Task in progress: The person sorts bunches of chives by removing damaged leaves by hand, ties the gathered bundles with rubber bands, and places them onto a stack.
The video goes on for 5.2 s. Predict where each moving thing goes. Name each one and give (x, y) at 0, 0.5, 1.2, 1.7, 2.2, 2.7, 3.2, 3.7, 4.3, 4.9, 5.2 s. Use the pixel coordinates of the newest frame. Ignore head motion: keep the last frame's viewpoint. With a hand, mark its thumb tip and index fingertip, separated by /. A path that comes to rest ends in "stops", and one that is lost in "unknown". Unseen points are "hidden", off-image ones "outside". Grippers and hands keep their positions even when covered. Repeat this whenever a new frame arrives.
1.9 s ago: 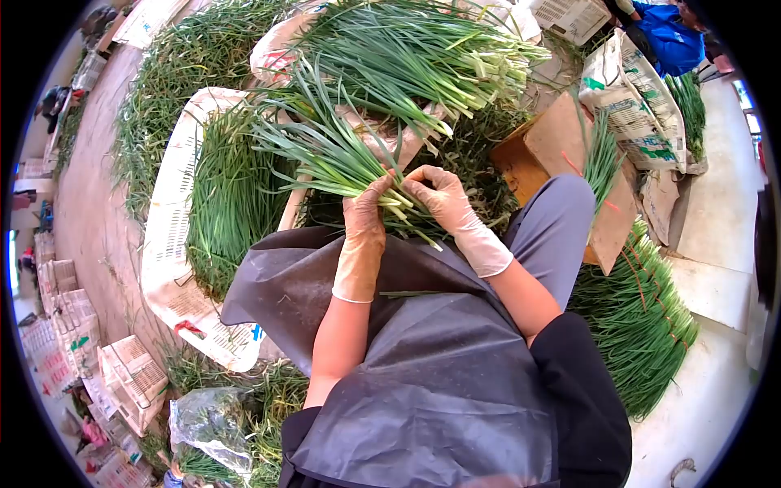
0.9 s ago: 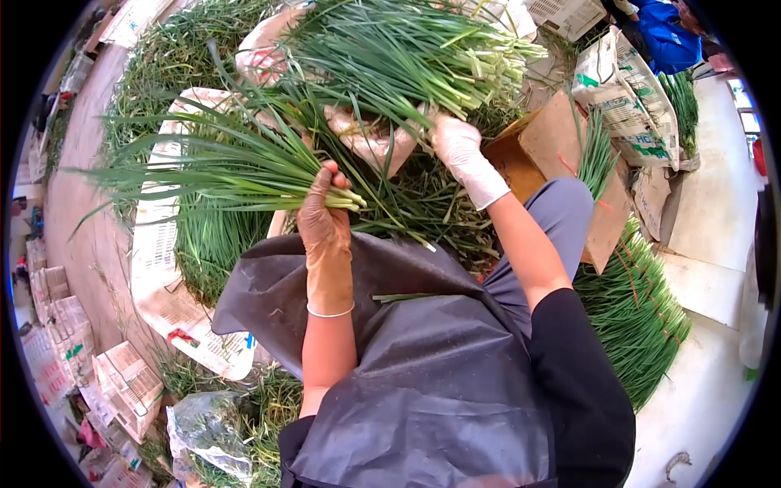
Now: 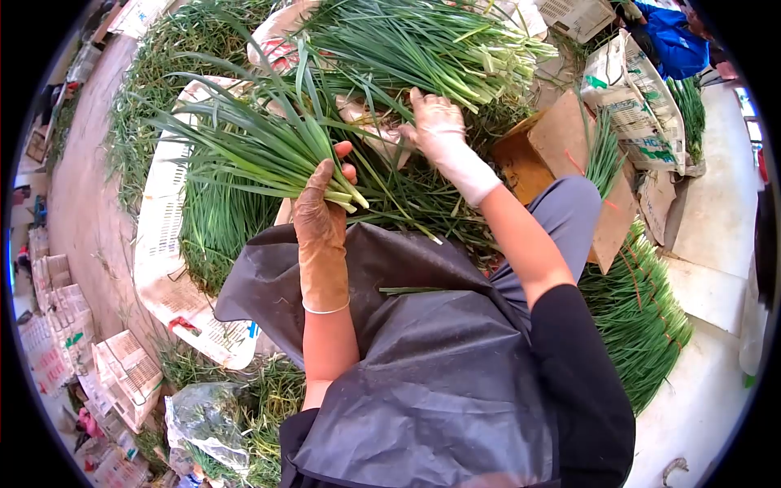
bunch of green chives: (275, 149) (316, 138) (314, 137) (332, 153) (351, 142) (290, 143) (254, 118) (350, 172) (359, 154) (307, 143) (305, 141)
left hand: (325, 160)/(324, 146) (346, 162)/(348, 156) (365, 157)/(369, 157) (387, 167)/(389, 161) (398, 174)/(402, 168) (320, 192)/(327, 152) (269, 153)/(284, 132) (393, 176)/(391, 172) (401, 184)/(412, 171) (348, 181)/(346, 149) (352, 178)/(345, 153)
right hand: (405, 131)/(421, 103) (383, 184)/(377, 169) (434, 122)/(435, 129) (422, 173)/(414, 194) (418, 154)/(418, 157) (482, 87)/(473, 90) (458, 104)/(456, 100) (443, 182)/(443, 152) (425, 187)/(424, 189) (445, 205)/(450, 194) (442, 154)/(441, 152)

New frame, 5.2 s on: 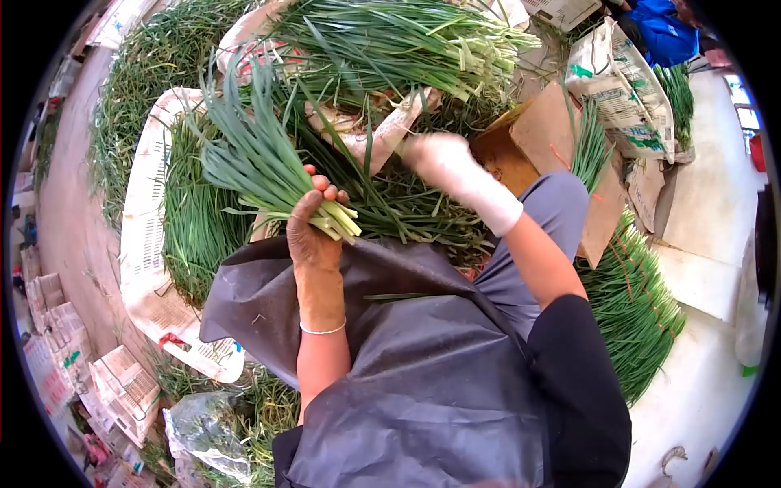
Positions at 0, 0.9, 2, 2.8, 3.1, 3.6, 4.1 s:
bunch of green chives: (269, 159) (303, 173) (324, 166) (296, 156) (294, 150) (291, 153) (298, 151)
left hand: (319, 196)/(312, 167) (357, 189)/(347, 179) (371, 189)/(369, 175) (364, 191)/(367, 190) (359, 188)/(366, 185) (353, 191)/(363, 184) (364, 199)/(369, 199)
right hand: (418, 157)/(417, 154) (403, 168)/(386, 185) (399, 197)/(400, 195) (409, 188)/(409, 166) (379, 210)/(371, 202) (446, 138)/(444, 128) (385, 195)/(388, 197)

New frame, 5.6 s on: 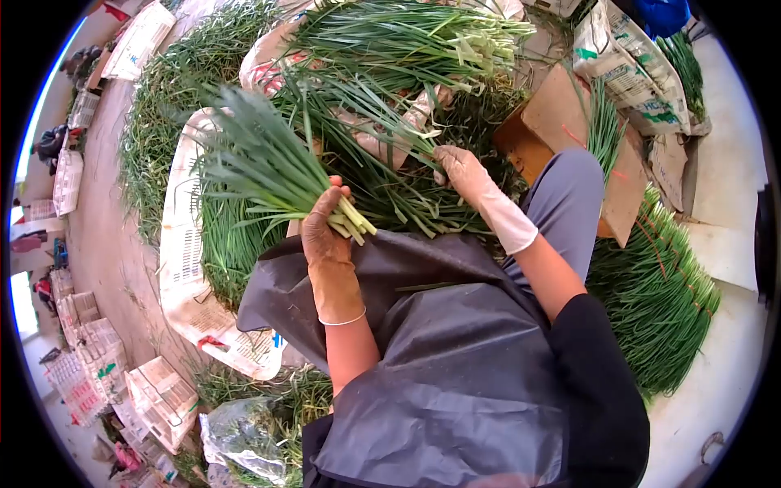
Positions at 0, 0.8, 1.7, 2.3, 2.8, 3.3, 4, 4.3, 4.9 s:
bunch of green chives: (281, 165) (312, 166) (248, 160) (315, 166) (338, 157) outside (583, 11) (605, 40) (633, 55)
left hand: (334, 191)/(333, 180) (363, 183)/(360, 170) (356, 180)/(337, 169) (357, 201)/(356, 197) (424, 232)/(406, 202) (602, 113)/(585, 68) (634, 94)/(627, 76) (658, 78)/(652, 68) (687, 105)/(680, 93)
right hand: (434, 152)/(429, 160) (458, 183)/(462, 178) (436, 136)/(439, 129) (425, 214)/(425, 210) (384, 224)/(389, 158) (558, 127)/(615, 74) (598, 103)/(626, 86) (632, 162)/(632, 135) (686, 188)/(703, 179)

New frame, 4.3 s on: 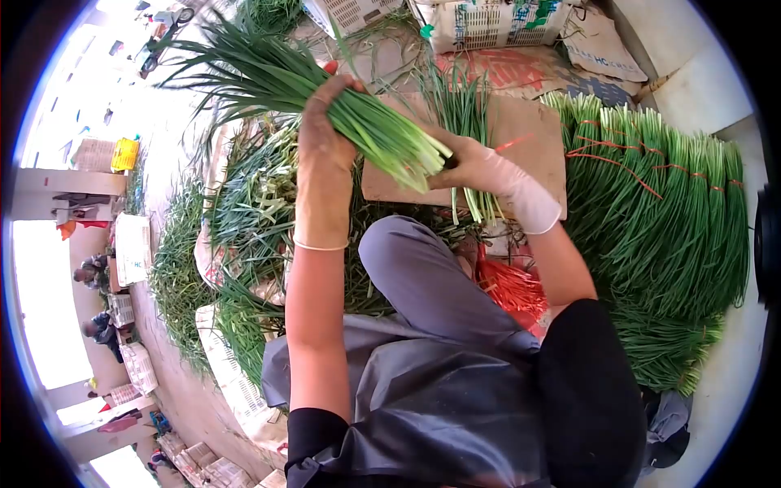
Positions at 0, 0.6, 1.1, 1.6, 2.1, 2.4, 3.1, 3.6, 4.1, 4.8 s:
bunch of green chives: (311, 91) (325, 80) (188, 172) (244, 123) (560, 87) (525, 103) (444, 123) stops
small bunch of green chives: (461, 116) (461, 116) (461, 116) (463, 127) (464, 137) (448, 135) hidden hidden hidden hidden
left hand: (344, 79)/(340, 71) (373, 72)/(367, 61) (228, 147)/(209, 139) (237, 140)/(240, 103) (494, 154)/(455, 129) (470, 159)/(446, 134) (310, 273)/(312, 257) (282, 315)/(287, 307) (303, 314)/(303, 310) (284, 321)/(279, 316)
right hand: (428, 185)/(422, 142) (471, 182)/(509, 119) (445, 276)/(434, 282) (319, 246)/(315, 121) (548, 62)/(551, 45) (506, 130)/(527, 114) (332, 206)/(341, 180) (281, 301)/(291, 300) (262, 226)/(234, 199) (256, 258)/(263, 239)

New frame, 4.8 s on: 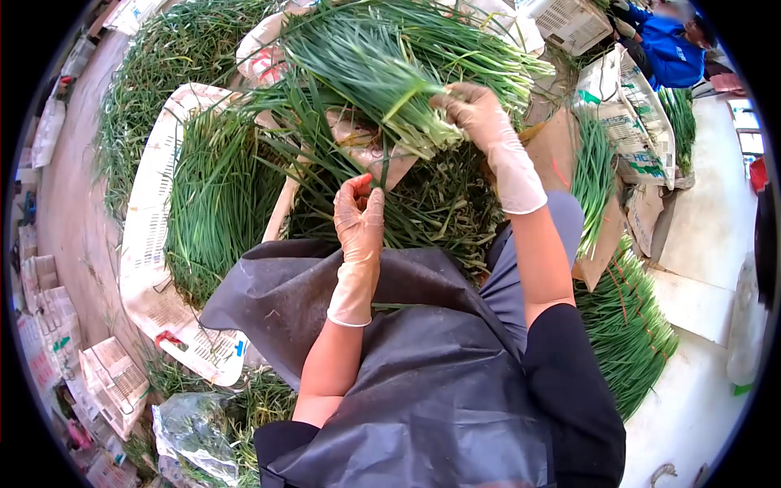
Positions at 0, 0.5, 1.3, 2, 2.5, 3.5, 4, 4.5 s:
bunch of green chives: (397, 83) (361, 163) (370, 154) (284, 148) (346, 167) (349, 157) (333, 161) (358, 157)
left hand: (380, 192)/(370, 180) (369, 186)/(375, 188) (403, 197)/(406, 199) (326, 180)/(337, 173) (387, 189)/(387, 186) (373, 194)/(382, 193) (362, 189)/(377, 181) (388, 189)/(383, 190)
right hand: (438, 102)/(449, 94) (428, 229)/(428, 223) (420, 214)/(418, 201) (425, 125)/(436, 123) (417, 200)/(414, 196) (446, 140)/(445, 140) (415, 148)/(428, 142) (410, 210)/(414, 210)

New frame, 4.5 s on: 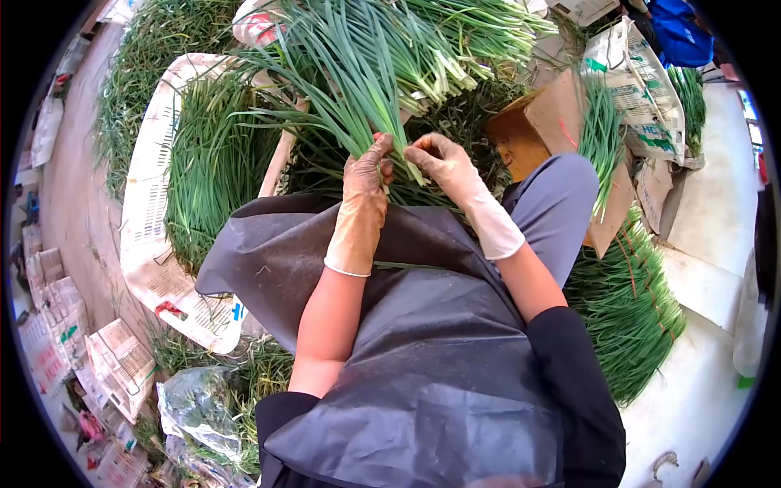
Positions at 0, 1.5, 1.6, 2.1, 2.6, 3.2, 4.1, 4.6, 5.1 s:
bunch of green chives: (354, 104) (350, 107) (344, 107) (296, 96) (299, 101) (345, 115) (314, 111) (259, 117) (276, 111)
left hand: (385, 134)/(381, 138) (387, 143)/(386, 136) (381, 139)/(384, 134) (340, 112)/(354, 105) (345, 110)/(351, 111) (390, 138)/(388, 140) (359, 128)/(358, 123) (314, 120)/(318, 116) (339, 128)/(339, 115)
right hand: (409, 155)/(413, 156) (404, 167)/(408, 169) (416, 148)/(424, 144) (409, 126)/(427, 124) (424, 89)/(440, 87) (409, 158)/(411, 157) (435, 169)/(432, 173) (397, 116)/(401, 124) (366, 163)/(382, 154)

